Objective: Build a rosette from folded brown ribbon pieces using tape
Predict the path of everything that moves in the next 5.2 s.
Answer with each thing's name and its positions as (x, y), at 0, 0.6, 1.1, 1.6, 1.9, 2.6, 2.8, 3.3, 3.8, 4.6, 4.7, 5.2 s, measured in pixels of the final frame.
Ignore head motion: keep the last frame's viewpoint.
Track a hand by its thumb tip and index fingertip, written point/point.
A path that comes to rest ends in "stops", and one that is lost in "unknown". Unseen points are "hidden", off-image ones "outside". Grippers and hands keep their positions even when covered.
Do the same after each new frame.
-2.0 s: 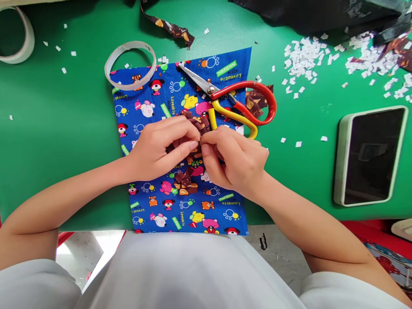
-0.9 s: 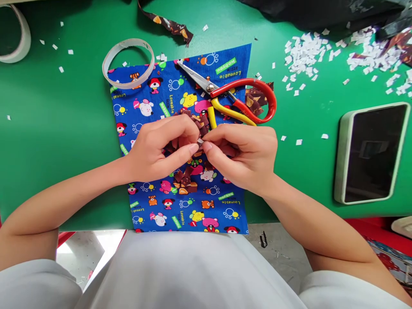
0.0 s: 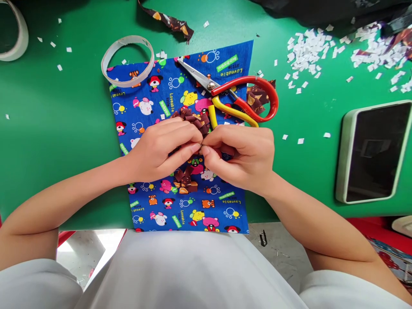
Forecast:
small white tape piece: hidden hidden hidden (201, 144) (201, 143) (200, 142) (200, 141) (209, 138) hidden hidden hidden hidden
left hand: (197, 146)/(195, 153) (194, 145)/(192, 153) (193, 145)/(189, 154) (201, 148)/(193, 154) (198, 147)/(195, 153) (199, 143)/(193, 152) (198, 142)/(192, 151) (196, 143)/(199, 150) (197, 146)/(206, 155) (203, 158)/(207, 158) (204, 159)/(206, 159) (205, 150)/(200, 148)
right hand: (204, 147)/(207, 158) (204, 146)/(205, 159) (202, 146)/(204, 158) (204, 147)/(204, 158) (203, 148)/(204, 159) (211, 138)/(208, 143) (210, 141)/(208, 140) (214, 134)/(214, 145) (315, 57)/(302, 67) (209, 139)/(204, 144) (210, 139)/(207, 147) (210, 141)/(210, 153)

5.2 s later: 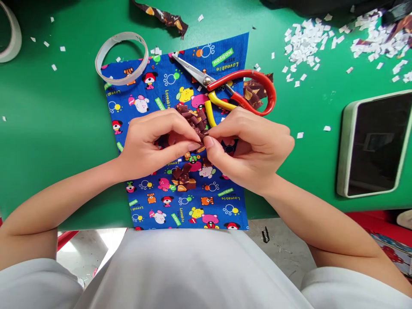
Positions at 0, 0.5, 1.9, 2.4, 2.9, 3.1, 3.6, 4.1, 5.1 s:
red and yellow scissors: (214, 86) (214, 86) (214, 86) (214, 86) (214, 86) (215, 85) (229, 80) (244, 103) (225, 106)
thin white tape roll: (122, 58) (122, 58) (122, 58) (122, 58) (122, 58) (122, 55) (121, 50) (177, 38) (166, 35)
left hand: (201, 147)/(196, 145) (202, 143)/(191, 147) (198, 139)/(188, 142) (202, 174)/(197, 173) (174, 117)/(174, 105) (164, 98)/(148, 76) (150, 91)/(140, 68) (162, 98)/(168, 67) (159, 97)/(158, 76)
right hand: (206, 137)/(206, 149) (205, 139)/(205, 150) (204, 139)/(195, 149) (239, 102)/(233, 106) (220, 108)/(229, 93) (219, 109)/(227, 95) (230, 105)/(240, 91) (229, 115)/(244, 111) (211, 121)/(233, 104)

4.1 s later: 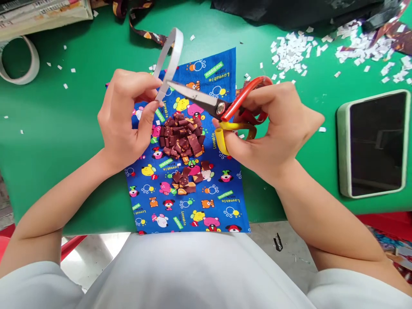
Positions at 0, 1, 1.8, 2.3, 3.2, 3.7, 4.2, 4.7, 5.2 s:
red and yellow scissors: (227, 114) (215, 116) (209, 120) (209, 119) (208, 123) (220, 97) (213, 97) stops
thin white tape roll: (168, 65) (159, 64) (164, 67) (163, 64) (162, 68) (134, 60) (135, 73) stops
small brown ribbon piece: (194, 145) (194, 145) (194, 145) (194, 145) (194, 145) (194, 145) (194, 145) (195, 145) (192, 155)
small white tape piece: hidden hidden hidden hidden hidden hidden hidden (190, 142) (190, 152)
left hand: (160, 110)/(163, 85) (157, 110)/(155, 93) (155, 113)/(157, 90) (161, 111)/(154, 90) (151, 106)/(158, 100) (142, 97)/(146, 89) (174, 127)/(181, 128) (187, 145)/(185, 143) (184, 152)/(188, 155)
right hand: (222, 122)/(234, 119) (206, 128)/(225, 112) (208, 122)/(218, 119) (216, 121)/(222, 127) (212, 123)/(224, 129) (215, 114)/(230, 107) (192, 144)/(201, 136) (201, 141)/(202, 151) (197, 152)/(197, 160)

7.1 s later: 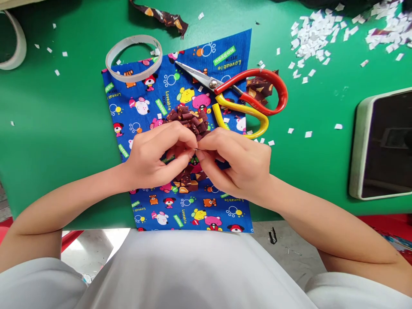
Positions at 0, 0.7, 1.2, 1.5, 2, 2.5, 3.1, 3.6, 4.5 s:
left hand: (191, 149)/(194, 152) (195, 153)/(195, 156) (193, 157)/(196, 162) (196, 157)/(195, 161) (195, 157)/(196, 162) (194, 157)/(194, 162) (195, 156)/(195, 161) (191, 151)/(191, 155) (191, 155)/(195, 153)
right hand: (200, 152)/(195, 158) (202, 152)/(199, 163) (200, 157)/(203, 167) (193, 163)/(200, 167) (193, 164)/(199, 166) (194, 161)/(205, 172) (202, 156)/(205, 168) (200, 154)/(200, 161) (205, 151)/(205, 163)

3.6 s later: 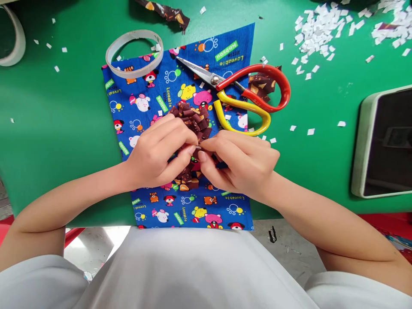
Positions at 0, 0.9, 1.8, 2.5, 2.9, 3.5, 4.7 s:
small brown ribbon piece: (198, 150) (201, 153) (200, 159) (198, 160) (198, 160) (198, 160) (204, 142)
right hand: (201, 151)/(201, 159) (206, 148)/(206, 160) (202, 154)/(207, 168) (202, 154)/(208, 166) (202, 154)/(209, 167) (201, 156)/(209, 168) (209, 137)/(208, 150)

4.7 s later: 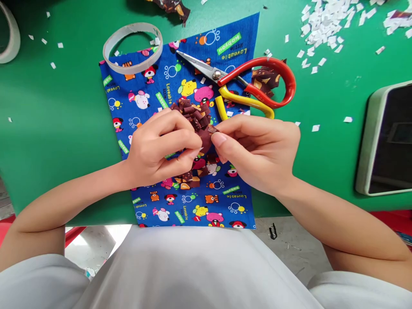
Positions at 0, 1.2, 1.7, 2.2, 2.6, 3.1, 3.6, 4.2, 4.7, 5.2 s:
small white tape piece: hidden (199, 149) (253, 106) (336, 39) hidden hidden hidden hidden hidden hidden
left hand: (199, 149)/(196, 155) (201, 147)/(194, 154) (197, 141)/(207, 147) (203, 147)/(204, 153) (203, 152)/(205, 156) (206, 156)/(205, 152) (208, 151)/(196, 145) (205, 150)/(195, 144) (207, 152)/(192, 143) (208, 149)/(191, 142)
right hand: (211, 135)/(209, 148) (199, 150)/(199, 155) unknown

